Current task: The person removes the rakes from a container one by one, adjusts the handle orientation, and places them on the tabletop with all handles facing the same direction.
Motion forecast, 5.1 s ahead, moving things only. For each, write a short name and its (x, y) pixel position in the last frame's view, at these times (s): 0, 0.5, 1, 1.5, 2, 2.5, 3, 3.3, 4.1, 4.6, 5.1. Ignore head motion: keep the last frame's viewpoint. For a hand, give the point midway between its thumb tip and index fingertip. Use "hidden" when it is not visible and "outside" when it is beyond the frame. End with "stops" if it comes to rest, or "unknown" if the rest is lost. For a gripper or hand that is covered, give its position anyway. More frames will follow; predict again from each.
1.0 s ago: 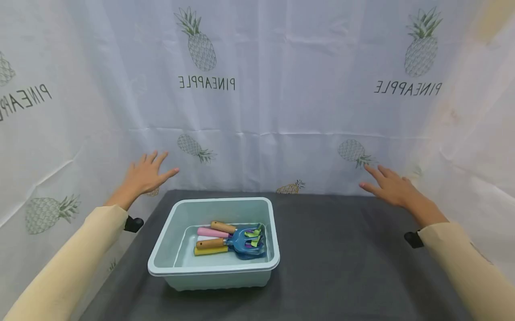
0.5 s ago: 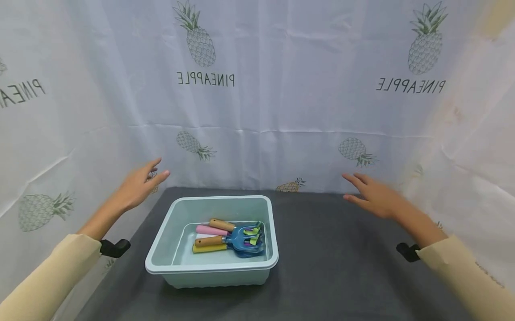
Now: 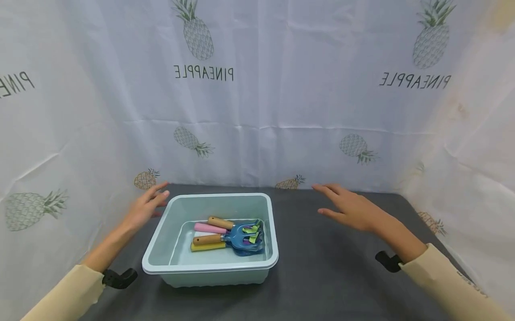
left hand: (164, 187) (172, 202) stops
right hand: (316, 201) (290, 210) (274, 211) (257, 216) (241, 211) (224, 213) (207, 212) (203, 223) (206, 242) stops

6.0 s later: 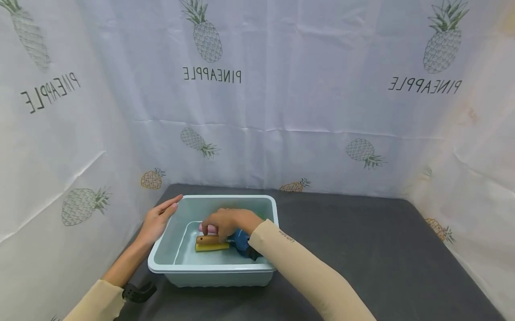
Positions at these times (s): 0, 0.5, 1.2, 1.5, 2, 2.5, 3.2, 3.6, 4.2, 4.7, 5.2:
blue hand rake with wooden handle: (229, 238) (228, 236) (230, 224) (235, 213) (257, 203) (286, 199) (315, 206) (315, 217) (315, 221) stops
right hand: (210, 242) (209, 239) (212, 226) (216, 216) (237, 204) (268, 199) (299, 205) (301, 215) (303, 220) stops

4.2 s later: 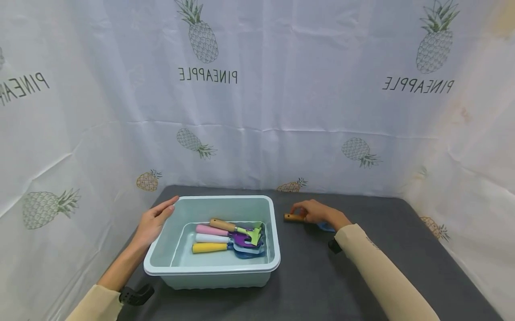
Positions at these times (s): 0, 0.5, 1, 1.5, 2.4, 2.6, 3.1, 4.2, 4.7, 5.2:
right hand: (300, 219) (300, 219) (300, 220) (298, 218) (265, 195) (248, 199) (219, 215) (214, 228) (218, 228) (219, 230)

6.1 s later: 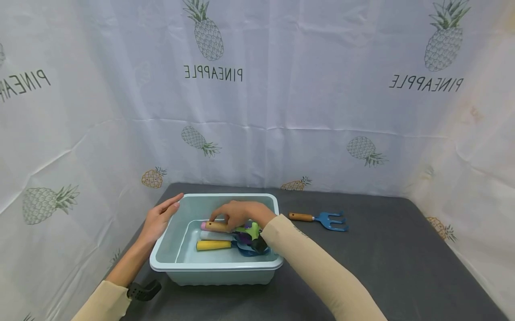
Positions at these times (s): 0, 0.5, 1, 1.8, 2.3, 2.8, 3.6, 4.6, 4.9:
green hand rake with wooden handle: (235, 229) (232, 227) (233, 219) (244, 200) (284, 199) (315, 214) (327, 241) stops
right hand: (215, 230) (213, 227) (212, 218) (222, 198) (261, 196) (295, 209) (310, 238) stops

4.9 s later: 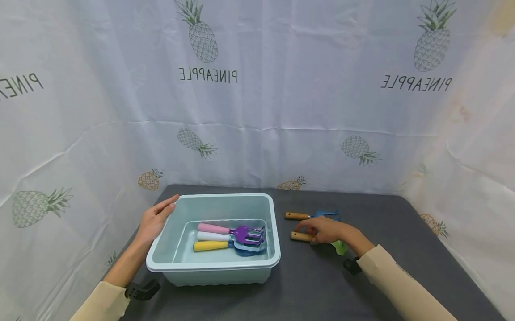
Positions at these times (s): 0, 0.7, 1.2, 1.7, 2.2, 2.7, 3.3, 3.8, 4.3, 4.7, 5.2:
right hand: (304, 240) (279, 206) (238, 200) (209, 212) (206, 223) (207, 230) (204, 234) (205, 231) (204, 230) (206, 227) (204, 222)

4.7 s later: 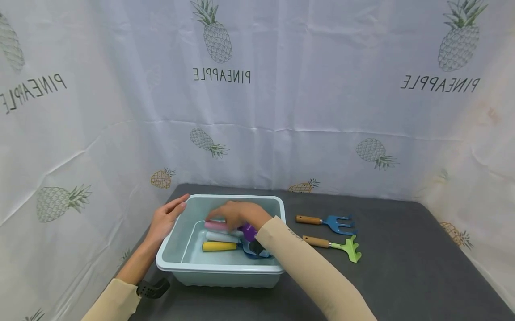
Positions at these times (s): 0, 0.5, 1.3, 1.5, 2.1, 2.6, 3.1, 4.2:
purple hand rake with pink handle: (238, 228) (236, 225) (238, 212) (240, 210) (257, 207) (285, 202) (315, 200) (348, 224)
right hand: (216, 228) (215, 223) (215, 210) (216, 207) (232, 202) (259, 197) (291, 195) (324, 217)

